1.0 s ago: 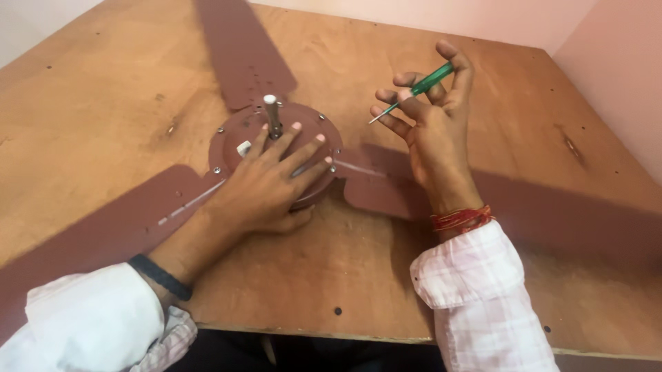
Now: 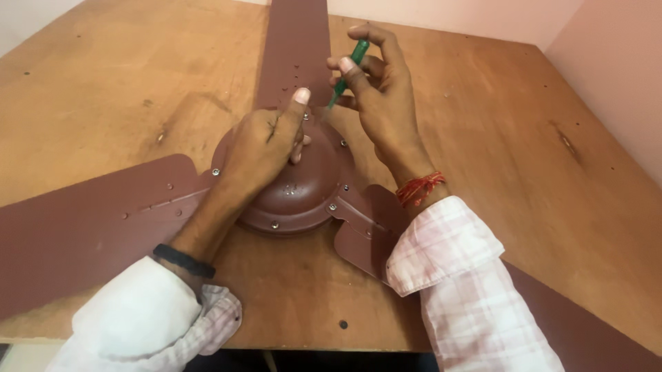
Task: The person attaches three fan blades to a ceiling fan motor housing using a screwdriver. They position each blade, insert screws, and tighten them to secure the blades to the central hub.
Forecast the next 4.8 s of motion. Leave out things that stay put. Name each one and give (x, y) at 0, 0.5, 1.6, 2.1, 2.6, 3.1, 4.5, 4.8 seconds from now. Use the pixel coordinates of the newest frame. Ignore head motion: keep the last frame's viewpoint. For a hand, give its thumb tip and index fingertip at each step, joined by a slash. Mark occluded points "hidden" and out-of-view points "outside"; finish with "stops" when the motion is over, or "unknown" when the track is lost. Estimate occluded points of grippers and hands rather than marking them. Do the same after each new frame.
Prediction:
green-handled screwdriver: (346, 74) (349, 84) (326, 79) (337, 77) (331, 78) (331, 81) (346, 82) (347, 81)
brown three-blade ceiling fan: (283, 170) (299, 178) stops
left hand: (302, 93)/(294, 153) (302, 94)/(309, 158) (309, 92)/(313, 158) (312, 96)/(313, 158) (314, 96)/(314, 159) (311, 90)/(311, 154) (316, 99)/(316, 157) (318, 101)/(316, 159)
right hand: (343, 62)/(352, 33) (354, 72)/(360, 49) (325, 89)/(318, 42) (322, 86)/(333, 34) (327, 79)/(320, 44) (328, 86)/(319, 57) (330, 87)/(358, 27) (332, 92)/(332, 53)

